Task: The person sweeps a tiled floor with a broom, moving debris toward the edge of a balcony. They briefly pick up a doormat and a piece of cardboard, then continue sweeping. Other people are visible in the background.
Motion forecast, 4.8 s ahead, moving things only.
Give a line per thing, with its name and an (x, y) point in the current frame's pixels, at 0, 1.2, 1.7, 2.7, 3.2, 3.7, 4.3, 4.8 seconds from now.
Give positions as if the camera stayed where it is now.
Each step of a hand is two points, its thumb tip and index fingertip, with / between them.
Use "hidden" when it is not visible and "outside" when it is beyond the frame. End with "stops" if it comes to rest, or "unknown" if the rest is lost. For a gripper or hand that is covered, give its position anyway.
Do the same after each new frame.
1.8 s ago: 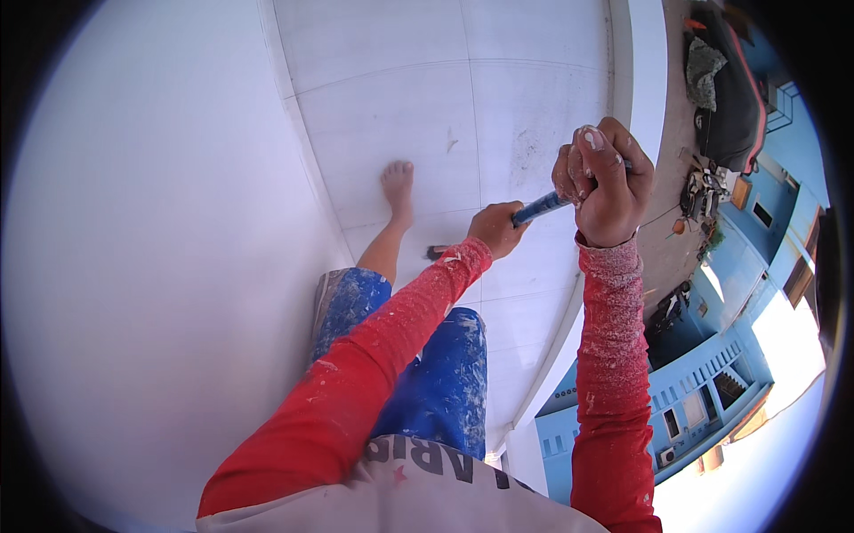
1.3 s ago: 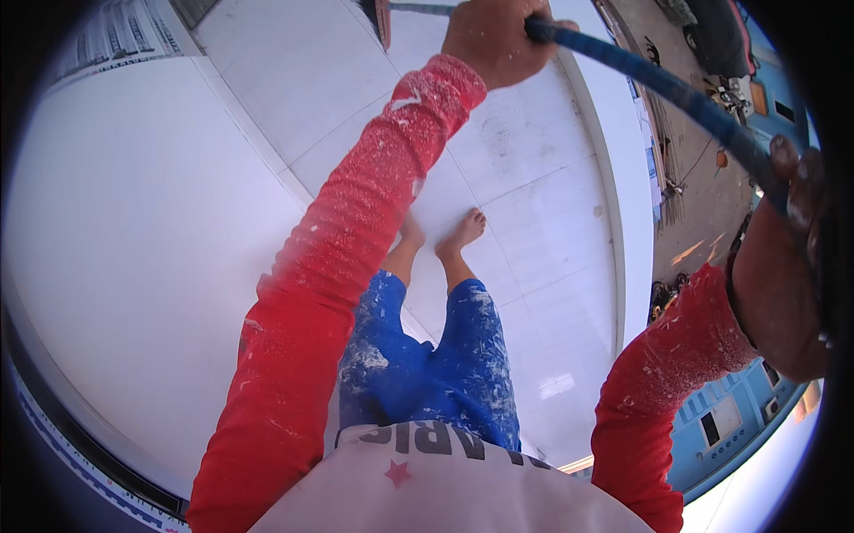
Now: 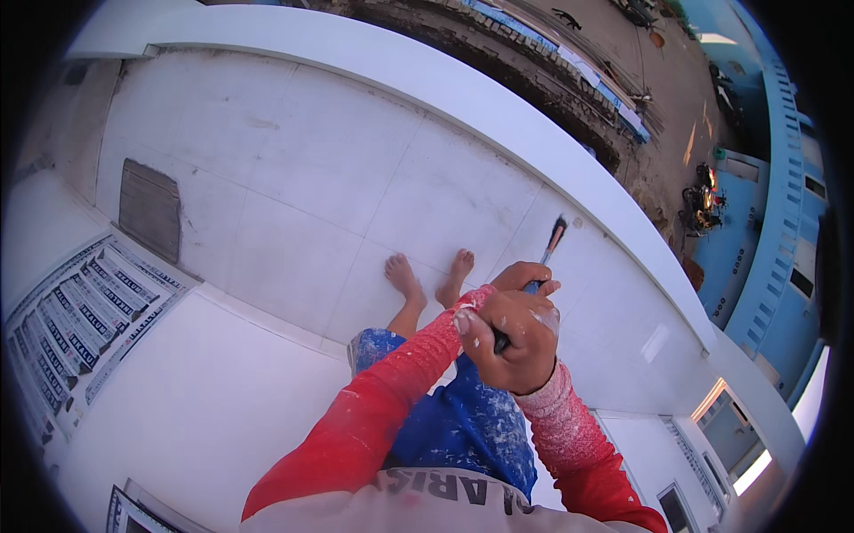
broom with blue handle and pink head: (542, 266) (416, 122) (288, 76) (136, 105) (217, 124) (161, 117) (103, 159) (163, 207)
left hand: (551, 291)/(531, 292) (404, 142)/(393, 145) (347, 118)/(352, 131) (197, 93)/(200, 113) (261, 124)/(274, 129) (147, 70)/(158, 76) (106, 92)/(113, 92) (141, 122)/(138, 129)
right hand: (463, 323)/(484, 337) (282, 76)/(296, 85) (112, 96)/(130, 92) unknown

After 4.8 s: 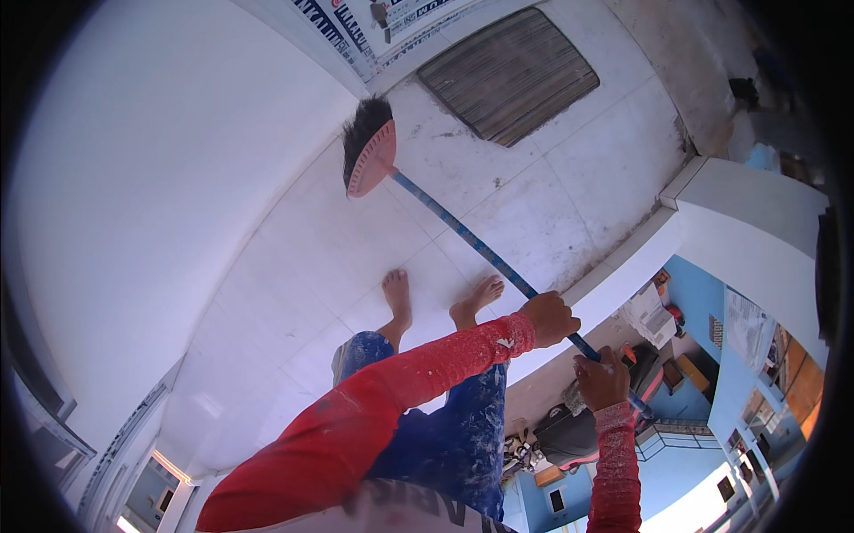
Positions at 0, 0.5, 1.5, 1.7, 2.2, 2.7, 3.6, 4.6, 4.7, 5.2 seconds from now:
broom with blue handle and pink head: (474, 243) (623, 231) (634, 223) (633, 208) (610, 218) (474, 177) (566, 104) (497, 185) (419, 244) (648, 141)
striped grey-brown doormat: (508, 76) (495, 104) (625, 66) (578, 67) (502, 108) (299, 296) (298, 397) (293, 368) (299, 363) (336, 340)
left hand: (557, 344)/(560, 329) (470, 130)/(468, 145) (675, 44)/(665, 47) (666, 81)/(654, 86) (604, 117)/(585, 115) (322, 422)/(319, 424) (301, 456)/(299, 459) (297, 440)/(296, 444) (298, 443)/(295, 448) (302, 424)/(298, 430)
right hand: (573, 376)/(581, 357) (593, 347)/(590, 343) (633, 330)/(631, 324) (645, 318)/(641, 317) (628, 317)/(624, 319) (633, 239)/(625, 222) (677, 168)/(667, 145) (627, 212)/(597, 187) (496, 251)/(495, 235) (729, 182)/(716, 158)

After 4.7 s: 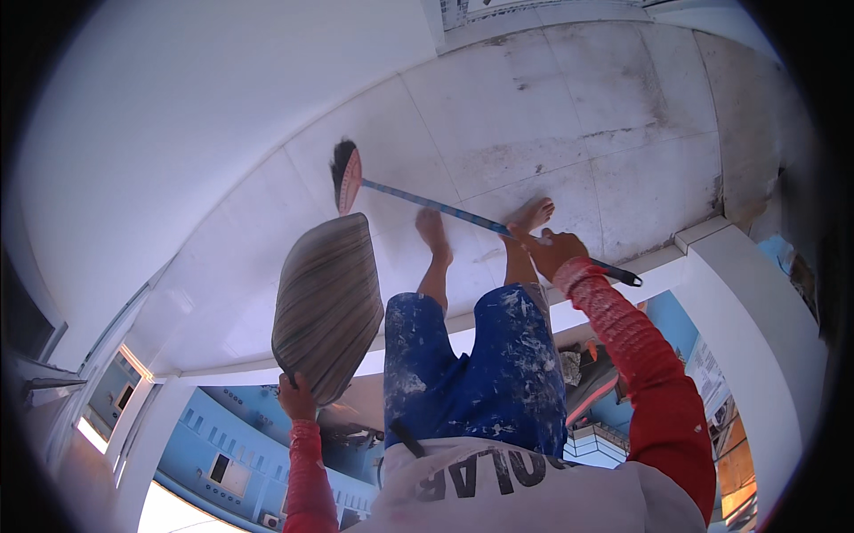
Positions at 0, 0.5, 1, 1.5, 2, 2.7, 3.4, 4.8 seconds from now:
broom with blue handle and pink head: (460, 213) (689, 198) (562, 119) (699, 118) (702, 101) (629, 98) (711, 94) (777, 157)
striped grey-brown doormat: (327, 306) (351, 303) (391, 241) (407, 200) (439, 159) (517, 159) (571, 84) (640, 63)
left hand: (296, 374)/(292, 378) (310, 360)/(303, 365) (337, 308)/(327, 315) (344, 259)/(334, 265) (362, 250)/(339, 254) (437, 234)/(412, 250) (590, 129)/(575, 138) (690, 51)/(671, 36)
right hand: (529, 245)/(531, 229) (740, 268)/(739, 244) (608, 146)/(602, 131) (753, 202)/(750, 188) (745, 147)/(742, 145) (658, 116)/(651, 109) (753, 135)/(747, 132) (797, 238)/(795, 241)

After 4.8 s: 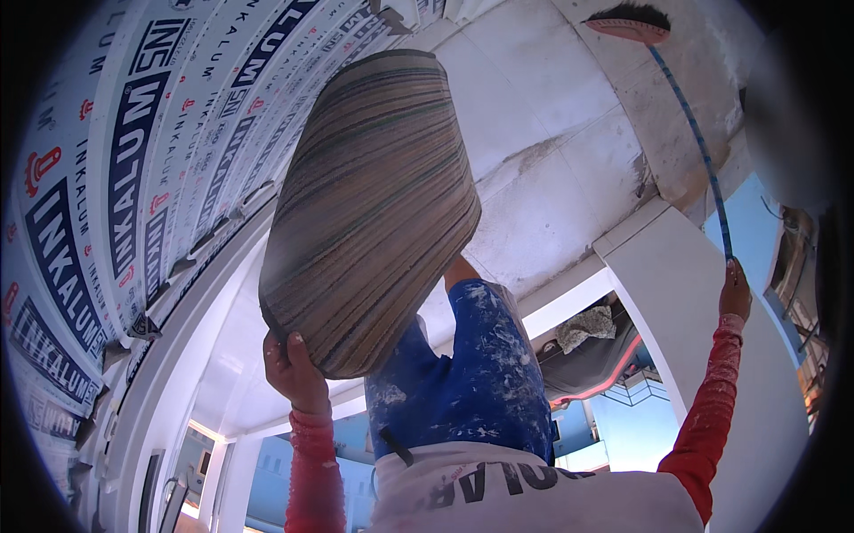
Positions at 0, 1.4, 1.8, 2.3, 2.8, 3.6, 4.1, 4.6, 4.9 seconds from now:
broom with blue handle and pink head: (698, 136) (432, 344) (328, 376) (443, 290) (381, 311) (490, 255) (436, 355) (406, 385) (554, 344)
striped grey-brown doormat: (371, 213) (354, 194) (354, 194) (354, 194) (354, 194) (361, 213) (439, 329) stops
left hand: (289, 336)/(282, 319) (256, 261)/(254, 265) (261, 245)/(257, 239) (281, 311)/(271, 284) (321, 236)/(307, 225) (309, 241)/(308, 241) (286, 238)/(280, 237) (326, 205)/(314, 194) (408, 154)/(394, 143)
right hand: (732, 264)/(735, 259) (395, 441)/(394, 441) (294, 443)/(293, 445) (394, 330)/(392, 331) (340, 392)/(349, 388) (438, 332)/(445, 328) (391, 444)/(393, 434) (396, 383)/(395, 386) (516, 374)/(511, 357)

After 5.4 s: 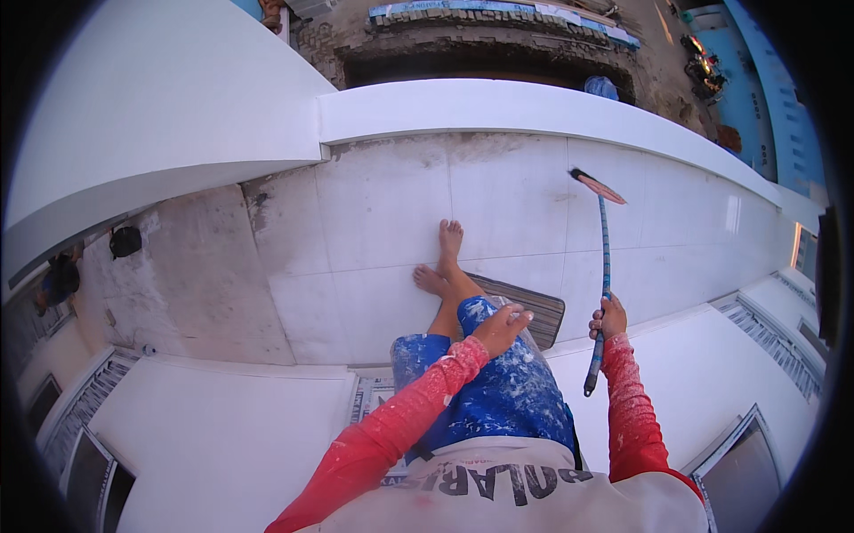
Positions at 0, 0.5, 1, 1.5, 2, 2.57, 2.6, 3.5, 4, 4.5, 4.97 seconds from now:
broom with blue handle and pink head: (606, 260) (578, 192) (360, 242) (435, 208) (336, 245) (352, 276) (363, 279) (332, 247) (314, 290) (183, 292) (133, 333)
left hand: (527, 317)/(521, 311) (551, 240)/(544, 256) (324, 351)/(336, 366) (382, 291)/(391, 304) (320, 367)/(335, 368) (368, 404)/(386, 403) (383, 416)/(401, 415) (300, 378)/(314, 372) (303, 429)/(319, 417) (138, 325)/(142, 324) (127, 359)/(132, 360)
right hand: (604, 298)/(603, 290) (582, 200)/(575, 206) (358, 266)/(378, 251) (437, 222)/(457, 214) (337, 278)/(354, 251) (363, 315)/(373, 284) (375, 328)/(386, 298) (332, 279)/(358, 255) (324, 326)/(334, 305) (198, 278)/(197, 281) (217, 319)/(198, 294)

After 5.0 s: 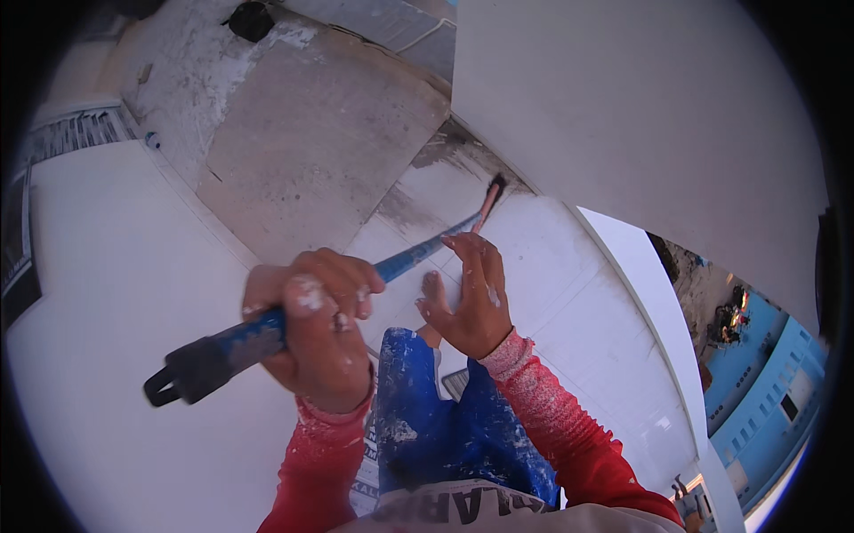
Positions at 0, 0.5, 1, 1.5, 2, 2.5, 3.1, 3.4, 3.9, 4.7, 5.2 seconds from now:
broom with blue handle and pink head: (407, 259) (374, 46) (373, 167) (368, 177) (271, 264) (223, 275) (257, 273) (213, 182) (197, 187) (300, 262) (248, 147)
left hand: (307, 276)/(325, 293) (362, 39)/(361, 56) (425, 196)/(391, 170) (407, 183)/(405, 188) (310, 236)/(313, 248) (251, 243)/(255, 242) (287, 255)/(297, 260) (291, 155)/(297, 169) (343, 307)/(342, 305) (331, 397)/(343, 398) (306, 383)/(311, 379)
right hand: (436, 293)/(448, 247) (384, 116)/(392, 112) (343, 163)/(356, 164) (283, 112)/(303, 117) (126, 153)/(152, 175) (137, 291)/(158, 283) (205, 282)/(206, 279) (46, 137)/(72, 109) (197, 151)/(219, 136) (370, 235)/(389, 215) (334, 101)/(353, 84)

